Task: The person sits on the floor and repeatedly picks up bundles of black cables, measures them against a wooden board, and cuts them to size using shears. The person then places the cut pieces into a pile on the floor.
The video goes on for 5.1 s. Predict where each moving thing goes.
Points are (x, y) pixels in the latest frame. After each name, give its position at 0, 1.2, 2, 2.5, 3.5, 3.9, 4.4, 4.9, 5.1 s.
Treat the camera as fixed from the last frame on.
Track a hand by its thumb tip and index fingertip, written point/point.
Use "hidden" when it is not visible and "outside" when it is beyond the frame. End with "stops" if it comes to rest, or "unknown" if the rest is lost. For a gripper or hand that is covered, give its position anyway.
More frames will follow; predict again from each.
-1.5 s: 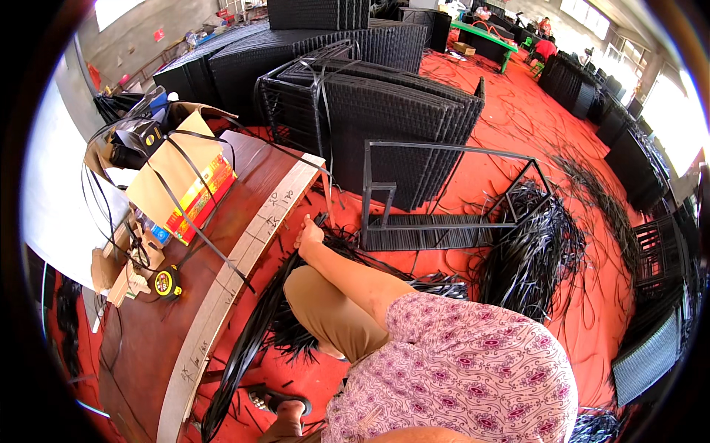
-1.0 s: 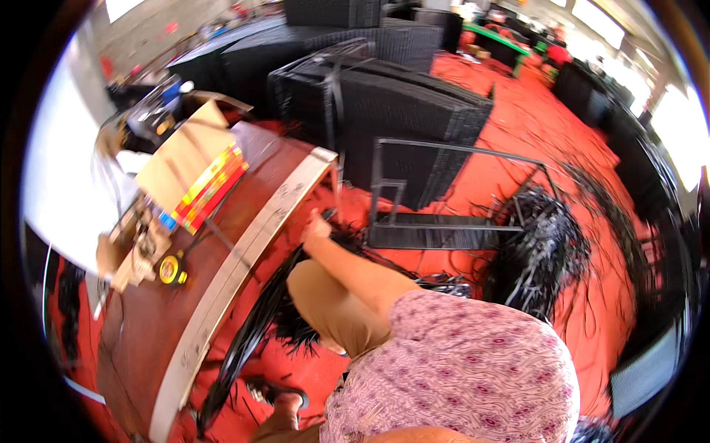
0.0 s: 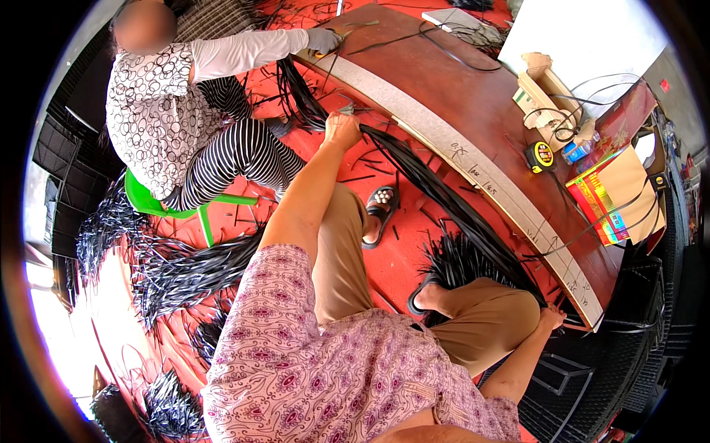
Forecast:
thick bundle of black plastic strips: (433, 188) (434, 189) (435, 189) (441, 182) (205, 304) (155, 282) (185, 286) (212, 271) (216, 268)
left hand: (358, 128)/(353, 129) (358, 131)/(355, 130) (359, 130)/(356, 131) (367, 140)/(362, 142) (190, 285)/(185, 279) (129, 291)/(98, 270) (223, 287)/(214, 274) (258, 253)/(259, 249) (277, 259)/(265, 242)
right hand: (562, 310)/(559, 311) (565, 314)/(558, 318) (566, 313)/(560, 316) (590, 309)/(583, 314) (555, 126)/(541, 114) (164, 223)/(163, 236) (204, 281)/(206, 280) (272, 275)/(273, 273) (325, 275)/(325, 271)

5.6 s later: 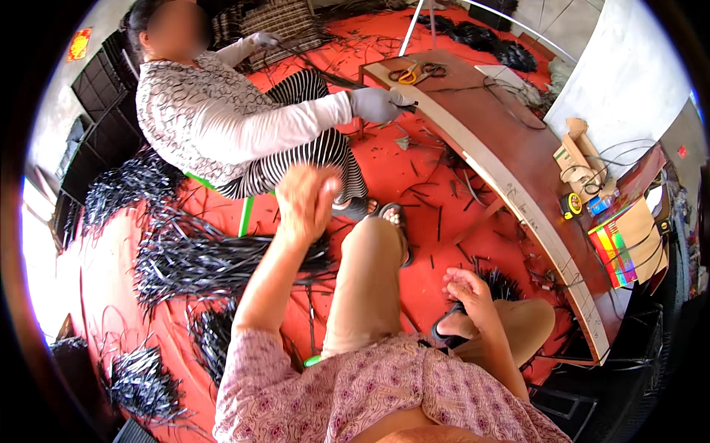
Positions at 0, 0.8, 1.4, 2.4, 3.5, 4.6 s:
thin bundle of black plastic strips: hidden hidden hidden (365, 103) (519, 294) (533, 315)
left hand: (335, 179)/(334, 175) (353, 109)/(348, 105) (367, 120)/(377, 70) (417, 147)/(420, 136) (588, 327)/(572, 349) (547, 359)/(574, 341)
right hand: (452, 285)/(450, 273) (525, 314)/(524, 302) (534, 304)/(531, 298) (530, 292)/(525, 288) (609, 377)/(606, 369) (592, 360)/(579, 358)

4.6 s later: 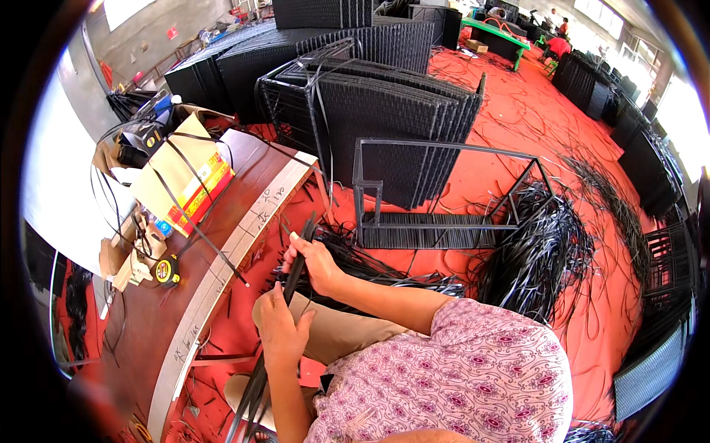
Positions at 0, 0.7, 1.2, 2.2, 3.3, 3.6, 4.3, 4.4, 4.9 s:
thin bundle of black plastic strips: (261, 371) (275, 377) (276, 371) (313, 329) (291, 364) (300, 362) (319, 364) stops
left hand: (304, 310)/(275, 283) (301, 292)/(292, 300) (304, 291)/(298, 295) (321, 279)/(326, 294) (266, 312)/(278, 329) (276, 309)/(289, 325) (303, 300)/(317, 316) (303, 302)/(317, 317) (294, 304)/(311, 321)
right hand: (294, 233)/(296, 255) (293, 227)/(292, 248) (297, 229)/(297, 246) (316, 239)/(292, 234) (253, 277)/(244, 285) (259, 276)/(251, 284) (288, 262)/(278, 272) (290, 262)/(278, 274) (292, 260)/(266, 267)

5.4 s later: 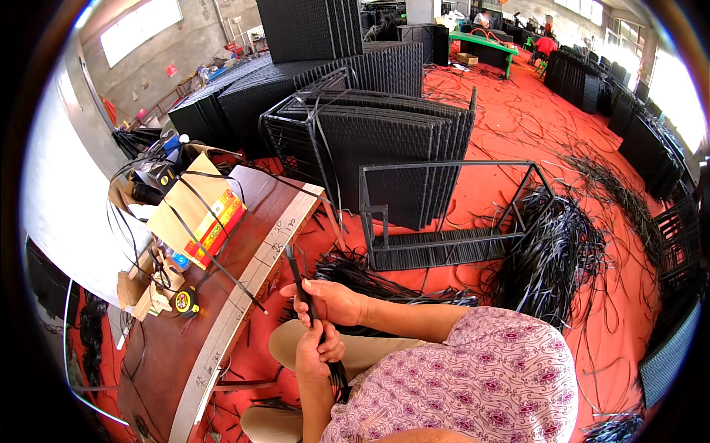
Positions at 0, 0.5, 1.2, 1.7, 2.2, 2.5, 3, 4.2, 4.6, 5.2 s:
thin bundle of black plastic strips: (337, 377) (338, 377) (282, 411) (257, 347) (237, 337) (243, 334) (253, 333) stops
left hand: (314, 320)/(328, 335) (316, 323)/(331, 337) (332, 322)/(339, 330) (251, 362)/(246, 363) (222, 365)/(215, 363) (224, 366)/(218, 365) (235, 370)/(230, 378) (241, 373)/(239, 378) stops
right hand: (307, 280)/(286, 294) (304, 285)/(295, 298) (308, 279)/(307, 289) (317, 220)/(313, 227) (294, 242)/(290, 248) stops

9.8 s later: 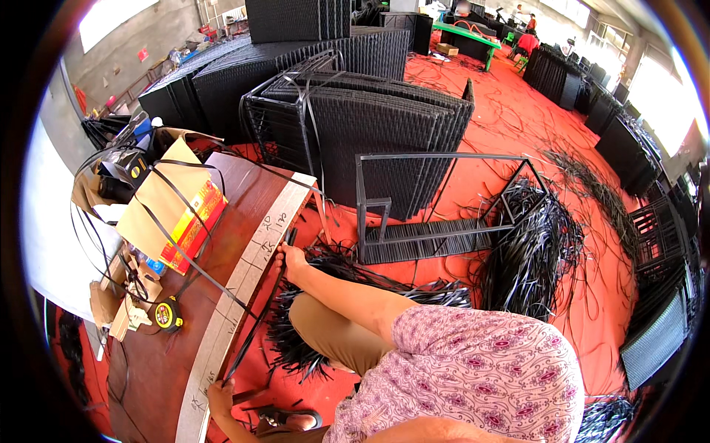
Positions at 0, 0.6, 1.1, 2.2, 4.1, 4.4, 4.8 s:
thin bundle of black plastic strips: (246, 343) (245, 347) (245, 346) (245, 347) (243, 354) (248, 345) (264, 407)
left hand: (231, 383)/(230, 391) (232, 382)/(231, 390) (230, 383)/(230, 391) (231, 382)/(231, 391) (232, 383)/(232, 395) (243, 376)/(231, 375) unknown
right hand: (283, 243)/(280, 250) (284, 243)/(281, 250) (284, 243)/(281, 250) (284, 242)/(281, 250) (279, 246)/(280, 249) (292, 231)/(292, 229) (234, 310)/(239, 320)

